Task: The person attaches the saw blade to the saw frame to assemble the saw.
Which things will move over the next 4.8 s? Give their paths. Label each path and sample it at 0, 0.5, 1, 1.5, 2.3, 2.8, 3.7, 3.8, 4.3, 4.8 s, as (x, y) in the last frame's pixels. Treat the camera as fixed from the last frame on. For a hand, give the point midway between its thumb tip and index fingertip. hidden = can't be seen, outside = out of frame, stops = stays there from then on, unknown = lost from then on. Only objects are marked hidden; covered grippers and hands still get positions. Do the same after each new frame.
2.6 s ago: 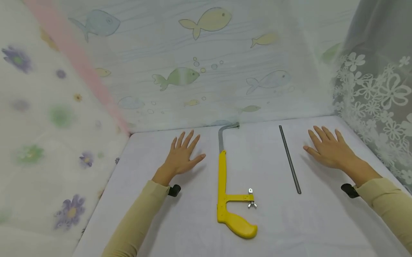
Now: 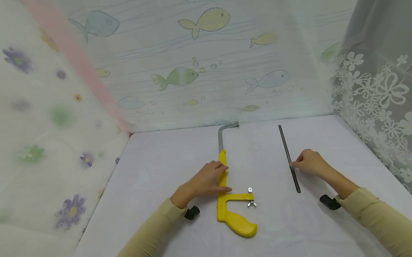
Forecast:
dark metal saw blade: (290, 158) (289, 158) (287, 158) (288, 158) (272, 155) (263, 155) (254, 154) (253, 154) (251, 154) (250, 154)
left hand: (227, 179) (234, 191) (239, 199) stops
right hand: (293, 165) (292, 166) (291, 165) (288, 166) (272, 163) (264, 162) (255, 161) (254, 161) (252, 160) (251, 161)

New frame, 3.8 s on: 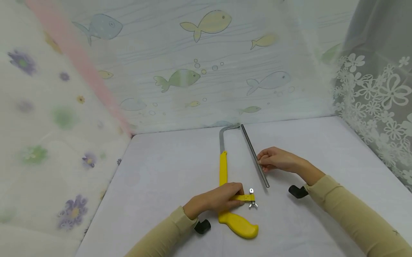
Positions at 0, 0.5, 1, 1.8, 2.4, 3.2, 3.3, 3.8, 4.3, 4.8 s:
dark metal saw blade: (255, 156) (252, 155) (251, 155) (251, 156) (250, 156) (250, 156) (250, 156) (249, 157) stops
right hand: (256, 162) (253, 162) (252, 162) (252, 162) (252, 162) (251, 163) (251, 163) (250, 165) (250, 166) (248, 168)

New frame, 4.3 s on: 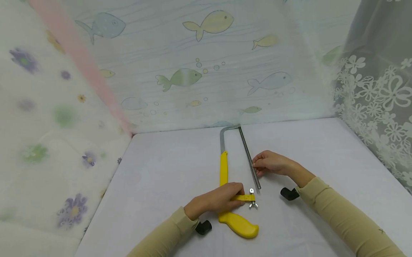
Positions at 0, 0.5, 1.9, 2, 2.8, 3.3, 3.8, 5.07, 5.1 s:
right hand: (250, 166) (248, 168) (246, 170) (246, 169) (253, 176) (255, 192) (258, 209) (252, 210) (252, 210)

